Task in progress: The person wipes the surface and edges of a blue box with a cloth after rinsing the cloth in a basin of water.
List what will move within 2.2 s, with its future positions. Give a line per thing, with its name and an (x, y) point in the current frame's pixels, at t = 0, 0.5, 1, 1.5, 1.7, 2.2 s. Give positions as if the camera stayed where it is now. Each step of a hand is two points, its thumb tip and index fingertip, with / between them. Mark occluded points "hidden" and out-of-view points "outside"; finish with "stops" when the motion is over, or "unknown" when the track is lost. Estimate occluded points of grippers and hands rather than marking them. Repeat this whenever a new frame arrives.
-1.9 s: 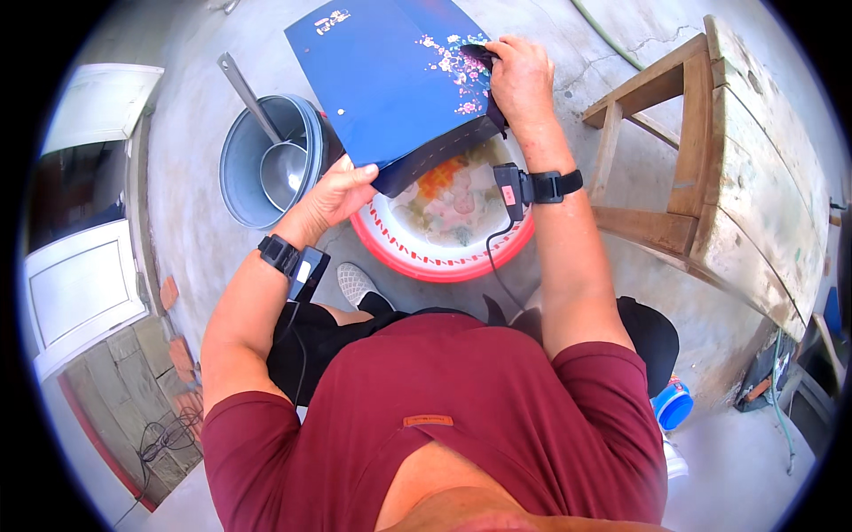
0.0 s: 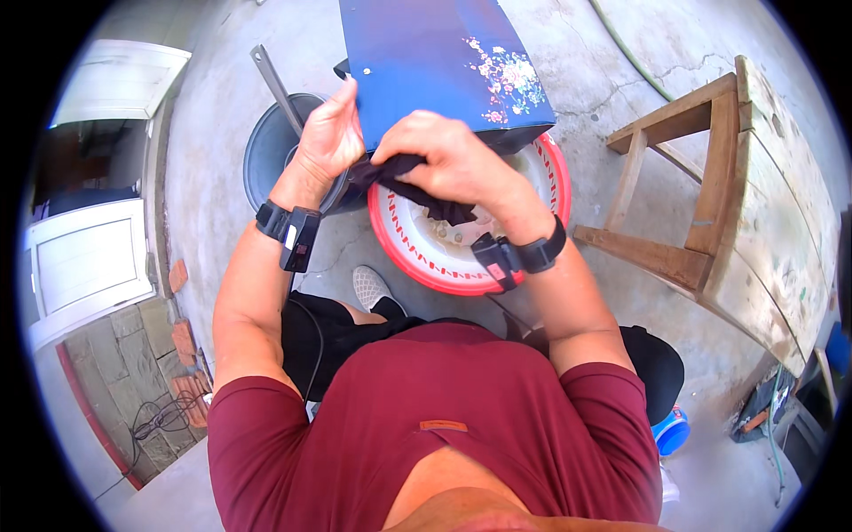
blue box with floral print: (439, 66) (436, 96) (461, 104) (493, 95) (520, 83) (515, 88)
dark cloth: (419, 189) (468, 142) (519, 135) (472, 94) (411, 89) (421, 74)
left hand: (349, 76)/(385, 74) (336, 83)/(322, 94) (371, 98)/(371, 111) (384, 49)/(422, 54) (379, 43)/(446, 53) (368, 48)/(443, 50)
right hand: (405, 168)/(387, 154) (463, 116)/(457, 97) (514, 104)/(505, 86) (471, 81)/(489, 51) (434, 101)/(444, 56) (452, 81)/(448, 47)

